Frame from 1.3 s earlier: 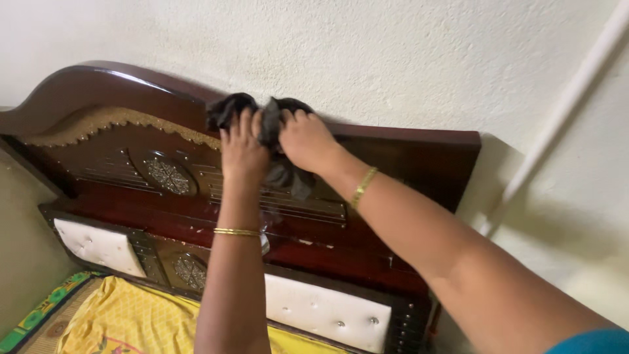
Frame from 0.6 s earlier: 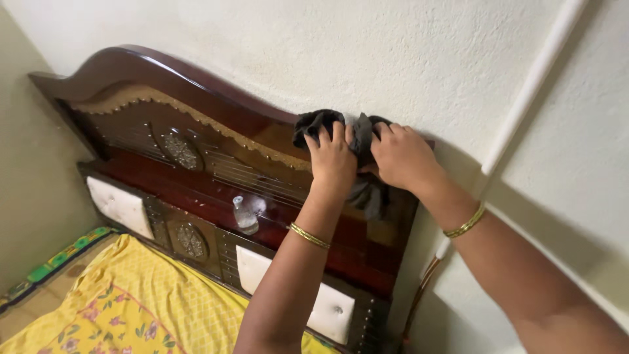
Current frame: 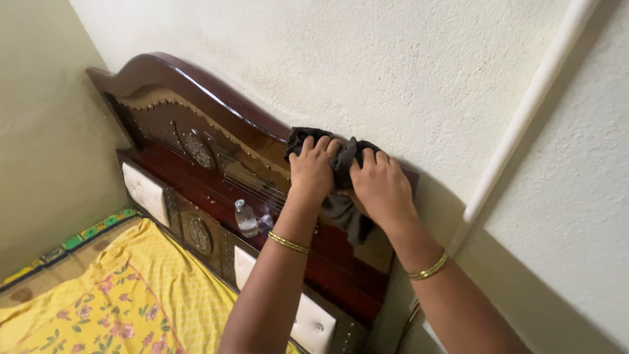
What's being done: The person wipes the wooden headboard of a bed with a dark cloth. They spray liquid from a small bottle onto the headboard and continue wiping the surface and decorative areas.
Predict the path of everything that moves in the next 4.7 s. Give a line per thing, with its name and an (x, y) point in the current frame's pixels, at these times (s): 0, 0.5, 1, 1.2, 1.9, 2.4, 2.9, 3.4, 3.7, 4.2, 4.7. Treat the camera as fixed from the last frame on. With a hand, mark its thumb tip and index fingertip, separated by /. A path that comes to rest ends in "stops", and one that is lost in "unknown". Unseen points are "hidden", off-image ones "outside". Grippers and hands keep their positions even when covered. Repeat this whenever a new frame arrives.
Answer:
dark cloth: (344, 175) (339, 176) (335, 166) (317, 156) (161, 75) (171, 77) (263, 140) (312, 163) (243, 127) (162, 68) (160, 74)
left hand: (328, 169)/(336, 143) (327, 169)/(333, 140) (331, 182)/(332, 141) (310, 164)/(317, 132) (153, 68)/(157, 53) (172, 86)/(170, 56) (260, 156)/(257, 118) (299, 169)/(304, 141) (232, 135)/(236, 110) (152, 73)/(156, 49) (157, 81)/(155, 52)
right hand: (363, 171)/(362, 167) (358, 167)/(359, 169) (336, 177)/(351, 158) (312, 169)/(324, 146) (166, 78)/(176, 69) (177, 86)/(189, 81) (270, 155)/(277, 137) (315, 196)/(324, 157) (234, 153)/(246, 119) (170, 80)/(179, 68) (167, 84)/(176, 72)

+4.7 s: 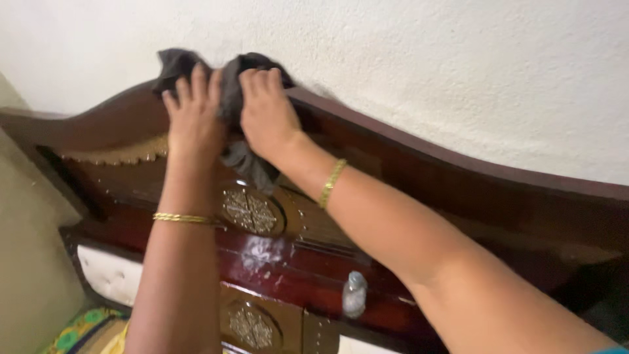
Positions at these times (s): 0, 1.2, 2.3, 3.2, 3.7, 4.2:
dark cloth: (230, 103) (427, 226) (273, 178) (495, 301) (457, 269) (450, 249)
small clear plastic bottle: (354, 295) (354, 295) (354, 295) (354, 295) (367, 289) (509, 312)
left hand: (218, 114)/(215, 68) (430, 225)/(388, 197) (282, 168)/(240, 157) (471, 311)/(463, 286) (381, 297)/(358, 272) (517, 329)/(497, 292)
right hand: (252, 117)/(263, 95) (452, 263)/(455, 245) (308, 207)/(306, 192) (503, 314)/(513, 291) (481, 243)/(477, 225) (469, 207)/(461, 194)

